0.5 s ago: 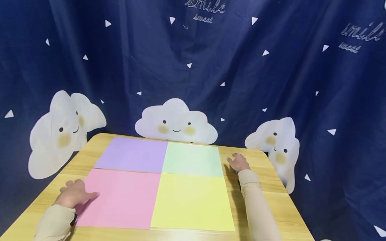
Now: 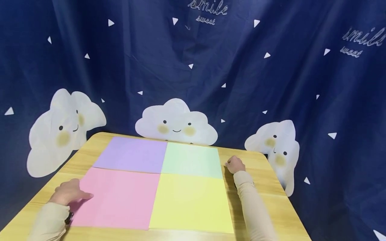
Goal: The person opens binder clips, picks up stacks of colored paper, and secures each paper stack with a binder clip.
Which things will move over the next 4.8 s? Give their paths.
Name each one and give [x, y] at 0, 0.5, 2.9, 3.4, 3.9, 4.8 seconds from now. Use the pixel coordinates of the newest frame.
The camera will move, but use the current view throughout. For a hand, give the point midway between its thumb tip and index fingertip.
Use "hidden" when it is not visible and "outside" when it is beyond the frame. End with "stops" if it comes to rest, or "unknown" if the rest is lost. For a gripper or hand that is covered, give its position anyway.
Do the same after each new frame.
pink paper stack: [119, 196] [119, 196] hidden hidden hidden [110, 194]
right hand: [226, 165] [227, 165] [237, 167] [237, 167] [238, 165] [234, 164]

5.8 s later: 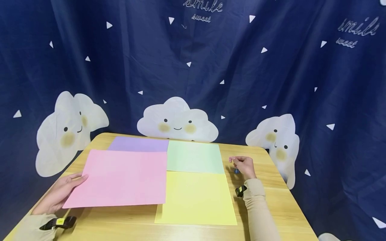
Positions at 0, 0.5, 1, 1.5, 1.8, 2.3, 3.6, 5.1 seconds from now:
pink paper stack: [121, 177] [127, 171] [136, 167] [146, 163] [152, 163] [159, 161] [162, 160] [165, 161]
pink binder clip: [231, 159] [228, 160] [222, 160] [220, 159] [218, 159] [217, 159] [213, 159] [211, 160]
left hand: [87, 176] [92, 170] [102, 166] [114, 161] [120, 161] [127, 159] [131, 156] [134, 157]
right hand: [232, 159] [229, 159] [224, 160] [222, 159] [220, 159] [219, 159] [215, 159] [212, 160]

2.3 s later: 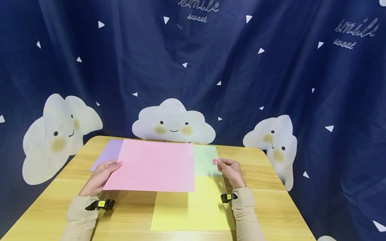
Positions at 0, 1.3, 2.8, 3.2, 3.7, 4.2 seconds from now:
pink paper stack: [154, 165] [158, 164] [161, 165] stops
pink binder clip: [215, 162] [211, 162] [208, 163] [207, 163] stops
left hand: [121, 164] [126, 160] [128, 161] stops
right hand: [216, 161] [212, 162] [210, 163] [208, 163] stops

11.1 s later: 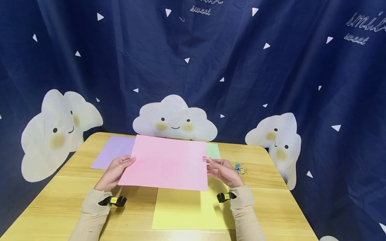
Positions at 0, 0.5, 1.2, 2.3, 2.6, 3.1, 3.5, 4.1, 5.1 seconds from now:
pink paper stack: [167, 162] [167, 161] [167, 162] [170, 159] [170, 160] [168, 161] [164, 164] [150, 168] [128, 181]
pink binder clip: [204, 159] [203, 157] [203, 157] [205, 156] [205, 157] [204, 157] [201, 160] [189, 162] [170, 172]
left hand: [135, 159] [134, 159] [134, 158] [136, 160] [136, 161] [134, 163] [127, 167] [112, 173] unknown
right hand: [206, 162] [202, 166] [199, 168] [201, 166] [201, 166] [200, 167] [196, 170] [185, 173] [165, 184]

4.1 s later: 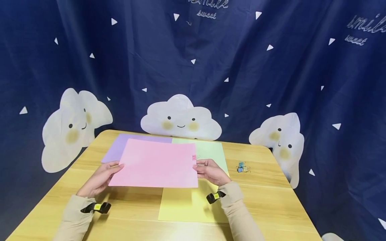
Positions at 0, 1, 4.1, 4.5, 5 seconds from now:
pink paper stack: [157, 163] [137, 174] [124, 191] stops
pink binder clip: [194, 158] [176, 167] [163, 183] stops
right hand: [190, 168] [171, 178] [160, 195] [165, 192] [181, 180]

